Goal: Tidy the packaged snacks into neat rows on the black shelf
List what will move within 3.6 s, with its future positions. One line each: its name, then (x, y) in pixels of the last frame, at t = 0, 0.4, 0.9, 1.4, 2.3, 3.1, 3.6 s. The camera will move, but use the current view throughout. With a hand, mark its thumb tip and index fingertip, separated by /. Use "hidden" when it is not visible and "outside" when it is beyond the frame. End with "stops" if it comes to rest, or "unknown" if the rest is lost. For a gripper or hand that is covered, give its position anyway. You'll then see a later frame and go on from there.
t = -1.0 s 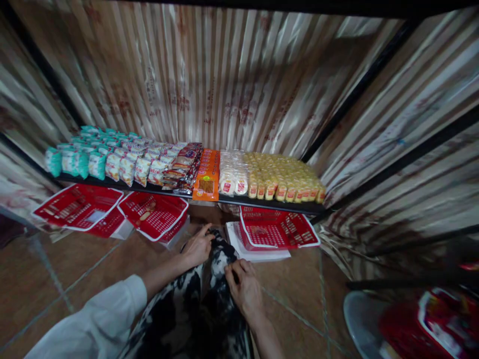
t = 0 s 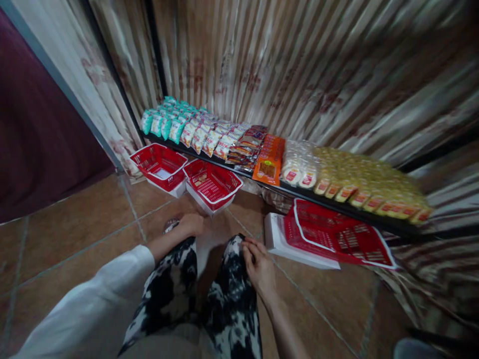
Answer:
left hand: (205, 226)/(206, 224) (180, 214)/(185, 214) (175, 206)/(182, 207) (156, 195)/(163, 196) (141, 186)/(145, 189) (150, 185)/(155, 187) (152, 178)/(156, 181)
right hand: (245, 249)/(240, 246) (212, 234)/(209, 232) (194, 229)/(193, 229) (175, 201)/(176, 202) (159, 163)/(163, 164) (160, 162)/(162, 161) (164, 159)/(166, 157)

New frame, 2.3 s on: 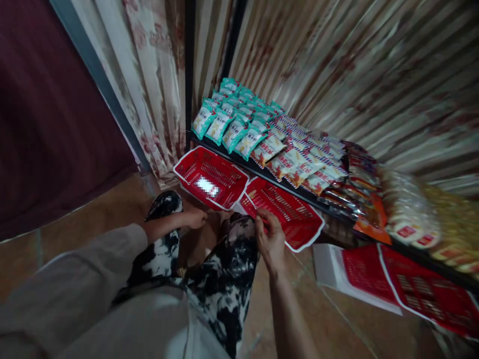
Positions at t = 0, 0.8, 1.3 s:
left hand: (203, 223)/(205, 225) (218, 226)/(221, 225) (218, 213)/(221, 215)
right hand: (259, 217)/(256, 212) (257, 214)/(253, 207) (251, 200)/(247, 191)

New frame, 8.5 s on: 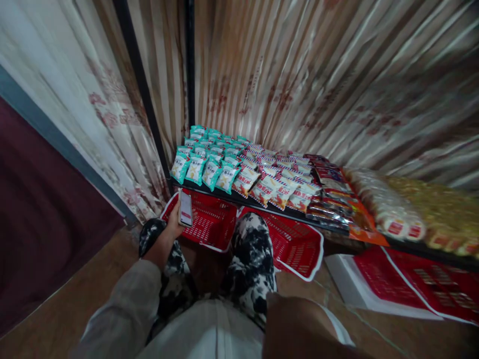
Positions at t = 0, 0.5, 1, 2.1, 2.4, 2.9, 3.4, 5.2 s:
smartphone: (186, 208) (185, 210) (182, 219) (182, 218) (186, 223) (198, 234) (194, 226) (183, 221)
left hand: (179, 202)/(188, 200) (180, 204)/(190, 202) (175, 212)/(186, 209) (179, 208)/(186, 209) (181, 213)/(189, 214) (193, 224)/(201, 224) (188, 216)/(197, 218) (183, 207)/(188, 216)

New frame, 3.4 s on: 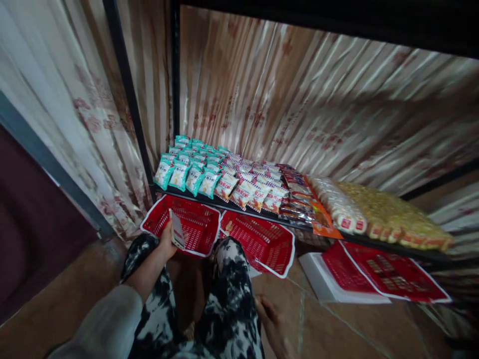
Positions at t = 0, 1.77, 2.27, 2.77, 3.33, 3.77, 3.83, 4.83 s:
smartphone: (177, 230) (166, 226) (168, 226) (169, 222) (163, 223) (163, 222) (163, 222) (166, 217)
left hand: (172, 220)/(181, 223) (167, 212)/(172, 222) (168, 213)/(174, 222) (167, 211)/(175, 219) (160, 211)/(169, 218) (160, 211)/(170, 217) (161, 211)/(170, 217) (163, 207)/(172, 213)
right hand: (254, 299)/(253, 314) (231, 288)/(230, 301) (243, 249)/(242, 251) (209, 191)/(209, 182) (206, 193)/(201, 184) (198, 194)/(192, 186) (198, 193)/(193, 186) (184, 190)/(180, 185)

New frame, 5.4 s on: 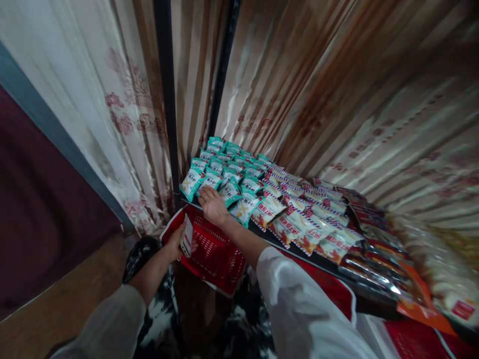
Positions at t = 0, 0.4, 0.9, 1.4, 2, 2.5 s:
right hand: (200, 204)/(196, 198) (190, 199)/(188, 196) (252, 245)/(251, 236) (289, 335)/(279, 327) (286, 332)/(282, 331) (285, 333)/(276, 323)

